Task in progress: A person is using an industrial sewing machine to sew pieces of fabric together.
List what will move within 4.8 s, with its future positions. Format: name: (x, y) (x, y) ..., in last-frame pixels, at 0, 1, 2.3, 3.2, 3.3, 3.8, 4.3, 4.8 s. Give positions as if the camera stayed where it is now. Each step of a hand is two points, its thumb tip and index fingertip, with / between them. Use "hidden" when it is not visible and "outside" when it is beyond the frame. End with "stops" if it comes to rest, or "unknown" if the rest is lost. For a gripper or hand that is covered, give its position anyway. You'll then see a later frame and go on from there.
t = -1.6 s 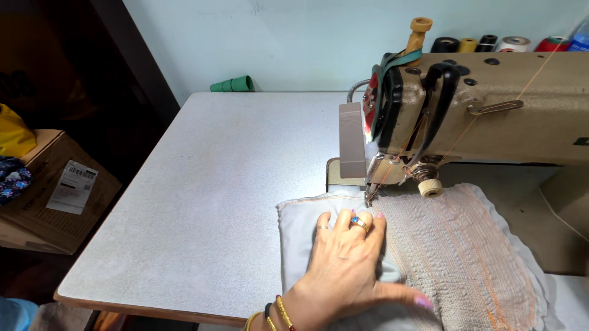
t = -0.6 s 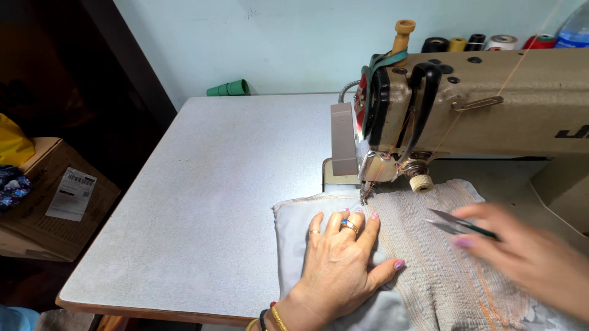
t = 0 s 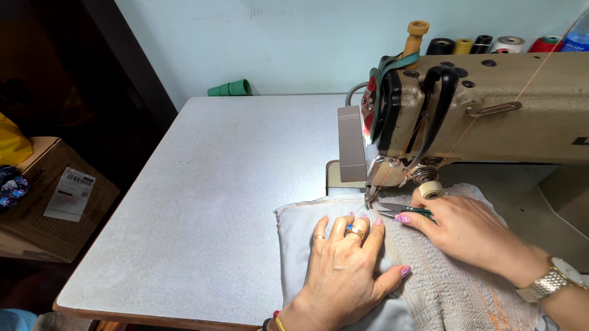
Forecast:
gray fabric garment with smocked panel: (410, 262) (411, 261) (400, 250) (393, 250) (393, 248) (390, 241) (389, 238) (387, 232)
dark green thread snips: (405, 211) (578, 242) (572, 236) stops
left hand: (409, 272)/(380, 222) (407, 270)/(380, 226) (371, 252)/(380, 215) (393, 273)/(357, 207) (394, 270)/(357, 204) (390, 255)/(353, 188) (383, 238)/(356, 178) (379, 219)/(361, 156)
right hand: (402, 219)/(420, 216) (570, 243)/(585, 237) (418, 248)/(423, 204) (411, 253)/(403, 211) (411, 250)/(404, 209) (410, 235)/(402, 197) (406, 222)/(401, 190) (402, 202)/(397, 177)

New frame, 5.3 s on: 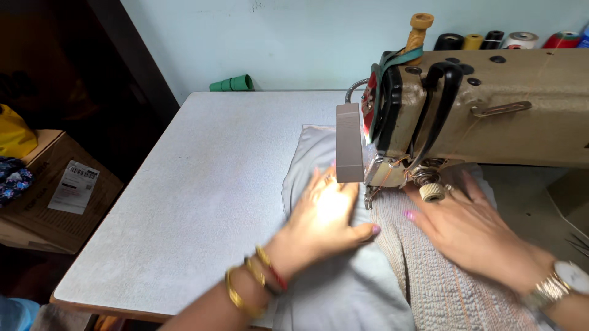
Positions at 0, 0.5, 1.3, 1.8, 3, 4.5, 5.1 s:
gray fabric garment with smocked panel: (391, 239) (393, 243) (387, 236) (388, 240) (386, 231) (383, 234) (383, 226)
left hand: (378, 230)/(357, 194) (370, 269)/(380, 239) (355, 251)/(370, 226) (375, 271)/(378, 243) (352, 249)/(372, 233) (376, 265)/(354, 202) (375, 239)/(359, 181)
right hand: (410, 213)/(405, 185) (413, 249)/(412, 207) (407, 224)/(406, 186) (407, 266)/(403, 219) (410, 230)/(401, 193) (407, 256)/(403, 211) (407, 236)/(401, 195)

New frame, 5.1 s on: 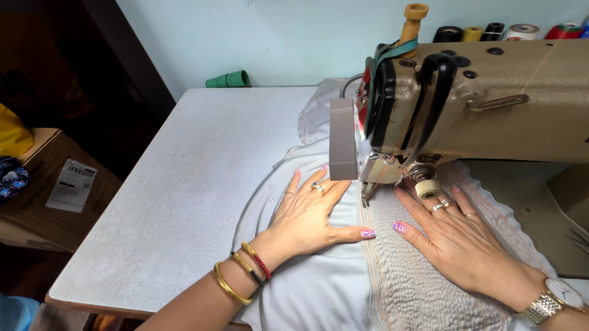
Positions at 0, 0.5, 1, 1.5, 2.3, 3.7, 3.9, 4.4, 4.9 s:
gray fabric garment with smocked panel: (379, 222) (378, 218) (380, 206) (377, 209) (360, 198) (320, 146) (315, 134) (317, 172) (271, 210)
left hand: (370, 236)/(355, 178) (368, 224)/(351, 175) (365, 219)/(358, 149) (379, 241)/(363, 230) (355, 247)/(367, 225) (346, 199)/(354, 194) (349, 172)/(348, 167) (330, 146)/(335, 130) (315, 245)/(253, 212)
right hand: (403, 232)/(397, 191) (400, 220)/(398, 186) (394, 196)/(390, 165) (408, 197)/(439, 219) (395, 201)/(395, 165) (397, 176)/(398, 153) (400, 180)/(399, 160) (412, 192)/(409, 179) (373, 253)/(368, 222)

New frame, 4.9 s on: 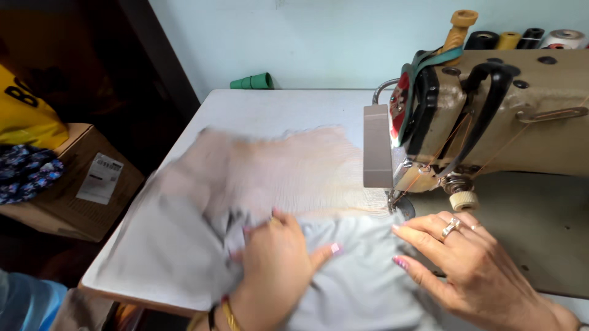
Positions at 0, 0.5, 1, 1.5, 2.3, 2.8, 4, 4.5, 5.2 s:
gray fabric garment with smocked panel: (294, 211) (378, 271) (409, 280) (405, 274) (406, 270) (404, 253) (408, 253) (406, 246) (404, 236)
left hand: (336, 249)/(274, 213) (371, 289)/(374, 262) (415, 297)/(402, 246) (414, 287)/(378, 223) (419, 260)/(378, 201) (412, 232)/(382, 173) (417, 278)/(376, 207) (418, 256)/(374, 191) (416, 225)/(391, 163)
right hand: (401, 262)/(395, 230) (445, 258)/(428, 233) (423, 271)/(411, 224) (431, 260)/(411, 218) (435, 225)/(411, 189) (430, 207)/(421, 170) (453, 243)/(434, 205) (444, 220)/(436, 213) (446, 199)/(445, 201)

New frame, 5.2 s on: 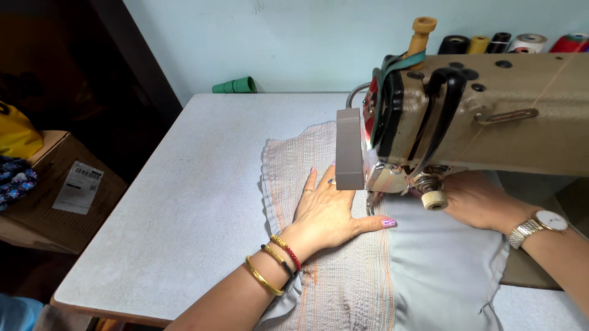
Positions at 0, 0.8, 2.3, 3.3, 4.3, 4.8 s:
gray fabric garment with smocked panel: (385, 234) (384, 239) (380, 222) (376, 227) (359, 202) (333, 178)
left hand: (393, 223)/(369, 164) (393, 296)/(359, 207) (395, 232)/(368, 167) (363, 292)/(373, 277) (357, 241)/(368, 230) (346, 237)/(366, 241)
right hand: (424, 197)/(425, 199) (413, 251)/(400, 211) (399, 190)/(394, 164) (409, 258)/(397, 214) (401, 211)/(394, 195) (404, 204)/(427, 224)

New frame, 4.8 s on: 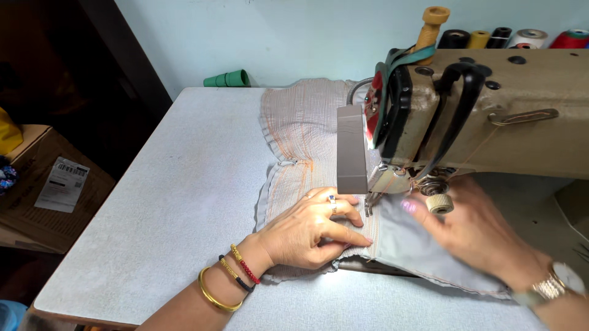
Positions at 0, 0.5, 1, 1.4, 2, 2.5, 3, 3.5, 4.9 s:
gray fabric garment with smocked panel: (331, 179) (327, 176) (325, 168) (324, 170) (291, 208) (348, 277) (385, 283) (390, 282) (392, 262)
left hand: (346, 241)/(366, 247) (339, 230)/(367, 238) (340, 216)/(364, 225) (313, 173)/(316, 149) (308, 245)/(283, 253) (324, 301)/(352, 255) (390, 330)/(372, 257) (413, 326)/(360, 244) (408, 276)/(359, 197)
right hand: (405, 207)/(428, 227) (401, 223)/(394, 195) (402, 222)/(400, 214) (397, 230)/(395, 201) (380, 276)/(363, 247) (439, 266)/(421, 254) (400, 276)/(410, 233) (405, 265)/(414, 220) (404, 227)/(412, 181)

